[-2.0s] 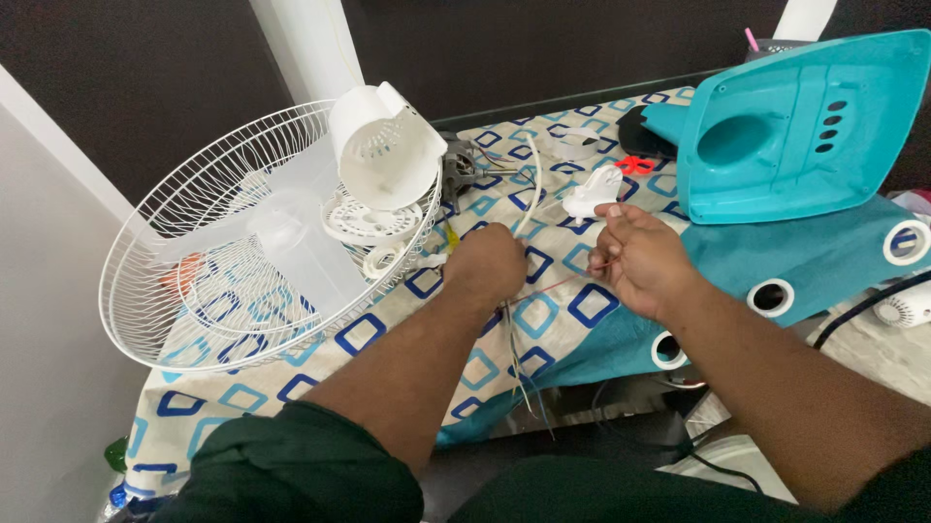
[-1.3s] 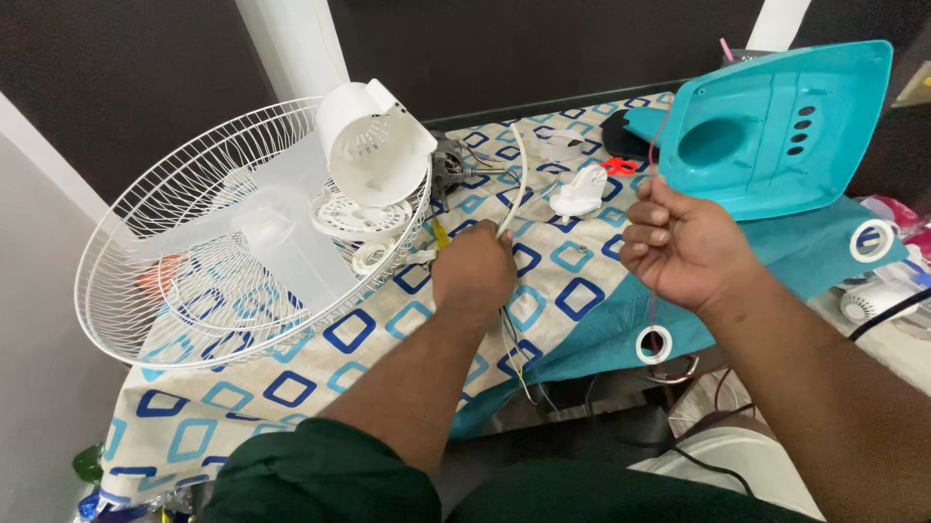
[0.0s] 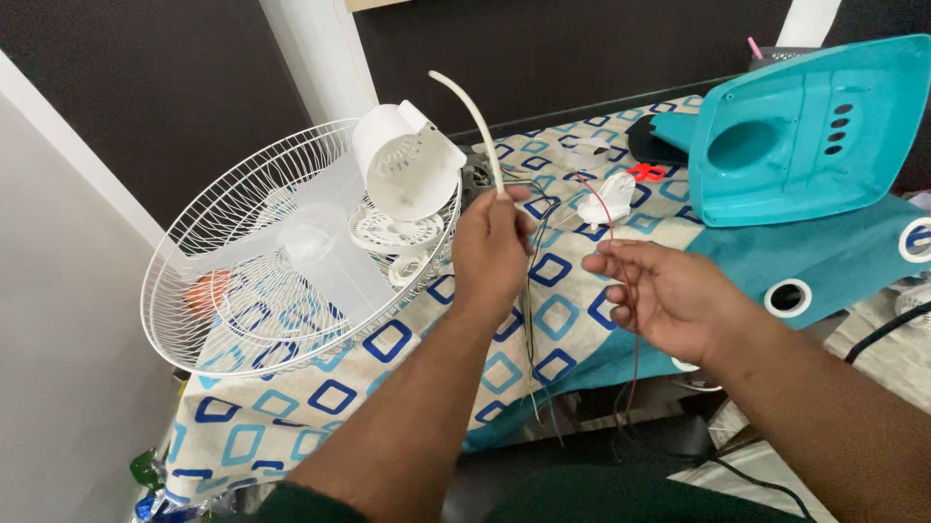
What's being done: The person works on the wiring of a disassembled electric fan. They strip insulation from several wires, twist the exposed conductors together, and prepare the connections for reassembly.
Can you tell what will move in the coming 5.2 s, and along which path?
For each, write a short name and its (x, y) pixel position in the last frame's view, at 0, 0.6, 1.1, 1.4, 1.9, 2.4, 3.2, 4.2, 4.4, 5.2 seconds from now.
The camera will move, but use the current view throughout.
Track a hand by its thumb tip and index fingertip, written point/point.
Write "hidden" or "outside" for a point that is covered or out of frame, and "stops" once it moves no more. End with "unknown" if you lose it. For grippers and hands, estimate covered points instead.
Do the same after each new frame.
white insulating wire sleeve: (490, 150) (375, 195) (366, 205) (356, 205) (364, 214) (371, 225) (366, 233) (360, 240) (402, 239) (400, 240)
red wire: (631, 291) (618, 293) (607, 275) (603, 270) (556, 238) (545, 247) (505, 251) (455, 245) (447, 245) (411, 241)
left hand: (504, 192)/(531, 196) (374, 182)/(406, 166) (368, 194)/(398, 175) (364, 193)/(394, 175) (425, 203)/(440, 201) (440, 219)/(444, 215) (459, 230)/(455, 225) (455, 237)/(449, 231) (492, 243)/(484, 236) (489, 247)/(484, 238)
right hand: (618, 247)/(604, 254) (579, 220)/(557, 222) (566, 203)/(559, 205) (565, 209)/(556, 211) (539, 244)/(544, 236) (552, 258)/(547, 248) (546, 271)/(541, 285) (539, 279)/(540, 297) (527, 276)/(526, 284) (529, 282)/(534, 305)

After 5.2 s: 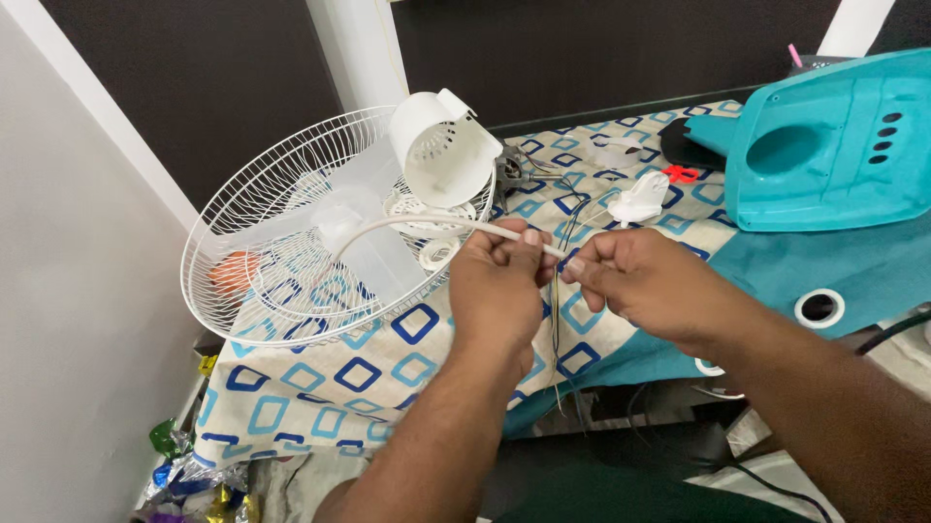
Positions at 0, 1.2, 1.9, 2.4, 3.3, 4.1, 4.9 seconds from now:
white insulating wire sleeve: (441, 219) (429, 218) (421, 192) (452, 209) (453, 206) (489, 189) (549, 187)
red wire: (451, 221) (435, 219) (424, 193) (452, 209) (453, 206) (489, 189) (549, 187)
black wire: (556, 307) (556, 307) (556, 307) (556, 307) (596, 288) (576, 299) (601, 236)
left hand: (530, 231)/(524, 223) (487, 219)/(500, 216) (477, 219)/(505, 228) (484, 224)/(511, 229) (489, 227)/(512, 235) (528, 227)/(552, 235) (571, 250)/(597, 267)
right hand: (568, 268)/(570, 292) (537, 309)/(535, 324) (578, 302)/(594, 314) (556, 324)/(564, 339) (585, 265)/(583, 268) (555, 276)/(552, 288) (637, 197)/(624, 199)

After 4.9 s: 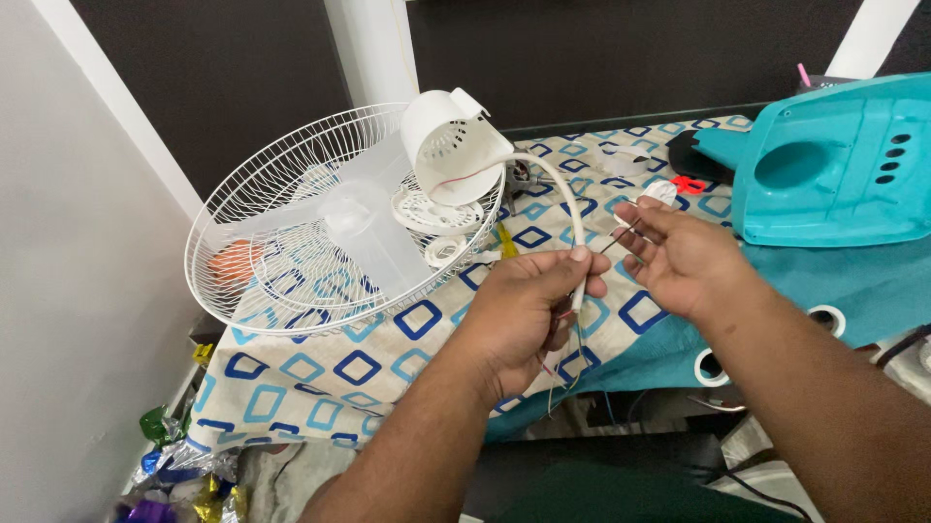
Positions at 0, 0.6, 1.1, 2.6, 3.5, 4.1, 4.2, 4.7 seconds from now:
white insulating wire sleeve: (564, 189) (528, 164) (449, 170) (408, 214) (413, 209) (439, 211) (411, 209) (399, 204)
red wire: (564, 189) (528, 164) (449, 170) (408, 214) (413, 209) (439, 211) (411, 209) (399, 204)
black wire: (615, 240) (716, 263) (688, 291) (620, 310) (574, 267) (566, 261) (549, 251) (531, 239)
left hand: (584, 252)/(608, 271) (569, 230)/(591, 241) (496, 187)/(523, 193) (464, 204)/(477, 208) (485, 205)/(497, 216) (510, 213)/(515, 219) (487, 208)/(495, 217) (466, 196)/(473, 206)
right hand: (648, 204)/(634, 206) (721, 145)/(705, 152) (630, 237)/(620, 251) (592, 295)/(590, 307) (543, 251)/(537, 282) (554, 251)/(553, 273) (563, 254)/(560, 274) (576, 252)/(567, 273)

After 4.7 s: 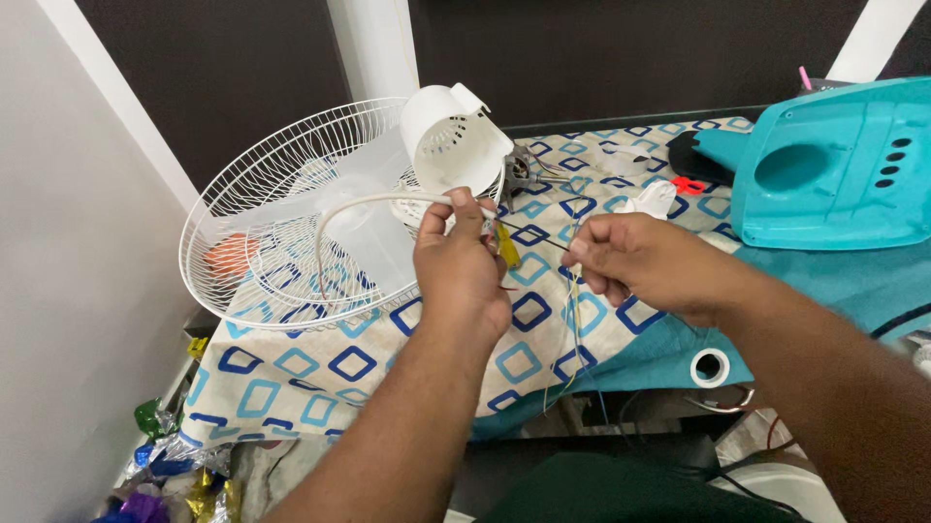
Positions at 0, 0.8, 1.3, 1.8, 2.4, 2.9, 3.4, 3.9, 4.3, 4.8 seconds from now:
white insulating wire sleeve: (399, 196) (426, 207) (415, 201) (441, 206) (436, 206) (426, 205) (420, 201) (434, 201) (455, 201) (452, 194)
red wire: (399, 196) (426, 207) (415, 201) (441, 206) (440, 206) (435, 205) (432, 202) (440, 203) (455, 201) (444, 192)
black wire: (531, 234) (524, 238) (505, 227) (502, 220) (487, 215) (469, 211) (460, 209) (457, 206) (464, 203) (451, 194)
left hand: (466, 189)/(473, 199) (497, 203)/(503, 215) (490, 204)/(499, 215) (518, 212)/(524, 223) (501, 206)/(513, 216) (485, 203)/(495, 212) (485, 201)/(496, 210) (498, 209)/(510, 214) (524, 215)/(536, 222) (525, 214)/(533, 217)
right hand: (576, 248)/(567, 268) (563, 249)/(552, 278) (565, 259)/(560, 284) (554, 259)/(551, 288) (555, 265)/(554, 293) (562, 306)/(568, 319) (568, 309)/(562, 309) (564, 268)/(551, 308) (566, 246)/(556, 283) (562, 269)/(556, 300)

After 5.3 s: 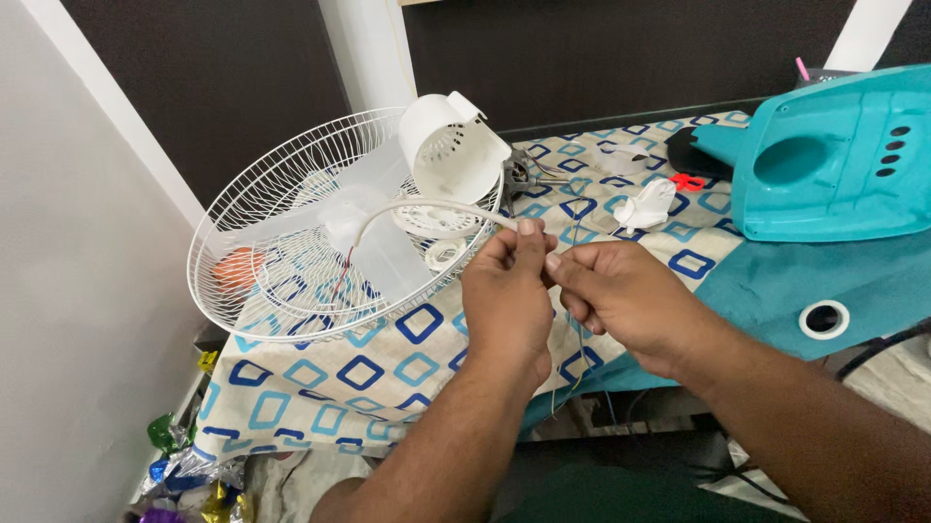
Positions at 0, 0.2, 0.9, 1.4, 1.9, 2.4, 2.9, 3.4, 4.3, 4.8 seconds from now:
white insulating wire sleeve: (448, 205) (440, 206) (406, 203) (403, 205) (399, 207) (403, 205) (414, 201) (412, 207) (426, 202) (439, 204)
red wire: (436, 202) (429, 205) (392, 202) (388, 203) (385, 203) (389, 203) (400, 199) (397, 205) (411, 201) (425, 202)
black wire: (444, 203) (436, 206) (399, 202) (396, 204) (392, 204) (396, 204) (407, 200) (405, 205) (419, 201) (432, 202)
yellow wire: (580, 333) (580, 333) (580, 333) (578, 308) (573, 301) (634, 247) (677, 195) (634, 211) (644, 301) (560, 347)
left hand: (528, 222)/(546, 240) (523, 219)/(539, 235) (490, 211)/(507, 228) (478, 226)/(499, 233) (480, 234)/(499, 239) (484, 232)/(503, 239) (494, 229)/(515, 237) (494, 231)/(511, 238) (487, 220)/(509, 226) (516, 229)/(534, 238)
right hand: (553, 262)/(554, 297) (564, 261)/(546, 293) (568, 253)/(551, 293) (577, 271)/(582, 273) (572, 279)/(586, 283) (654, 218)/(657, 226) (706, 184)/(707, 188) (644, 207)/(642, 213) (685, 264)/(727, 251) (634, 230)/(624, 237)

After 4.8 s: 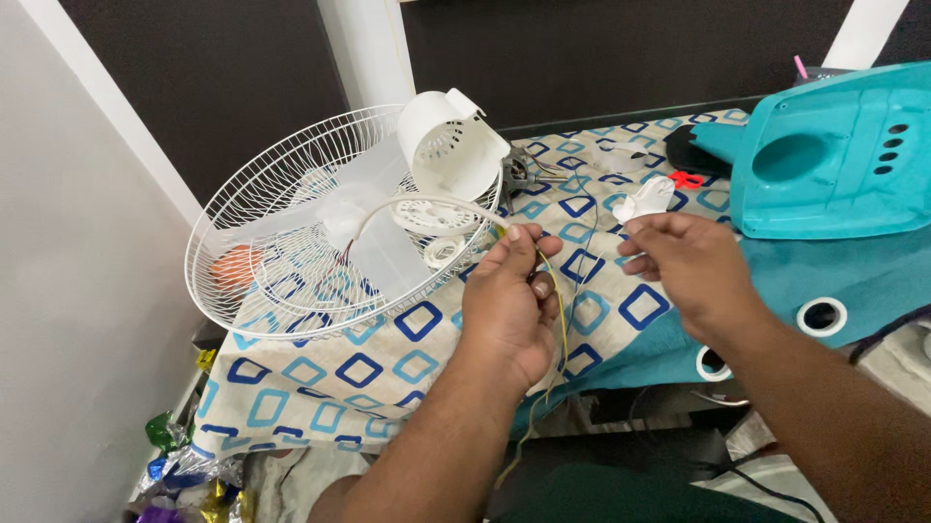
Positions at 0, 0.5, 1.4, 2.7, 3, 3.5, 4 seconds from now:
white insulating wire sleeve: (441, 199) (480, 204) (439, 198) (443, 200) (440, 203) (452, 203) (438, 200)
red wire: (426, 198) (465, 200) (424, 195) (428, 197) (425, 200) (438, 200) (423, 197)
black wire: (433, 198) (473, 201) (431, 197) (436, 198) (432, 202) (445, 202) (430, 199)
yellow wire: (563, 341) (599, 332) (621, 332) (585, 319) (618, 319) (612, 307) (591, 290)
left hand: (518, 225)/(536, 234) (563, 245)/(587, 257) (510, 225)/(537, 222) (523, 235)/(540, 233) (527, 232)/(546, 230) (542, 236)/(560, 235) (520, 226)/(536, 225)
right hand: (635, 226)/(625, 233) (580, 243)/(559, 260) (561, 264)/(566, 285) (568, 258)/(562, 269) (562, 270)/(570, 289) (568, 254)/(566, 255) (566, 265)/(565, 282)

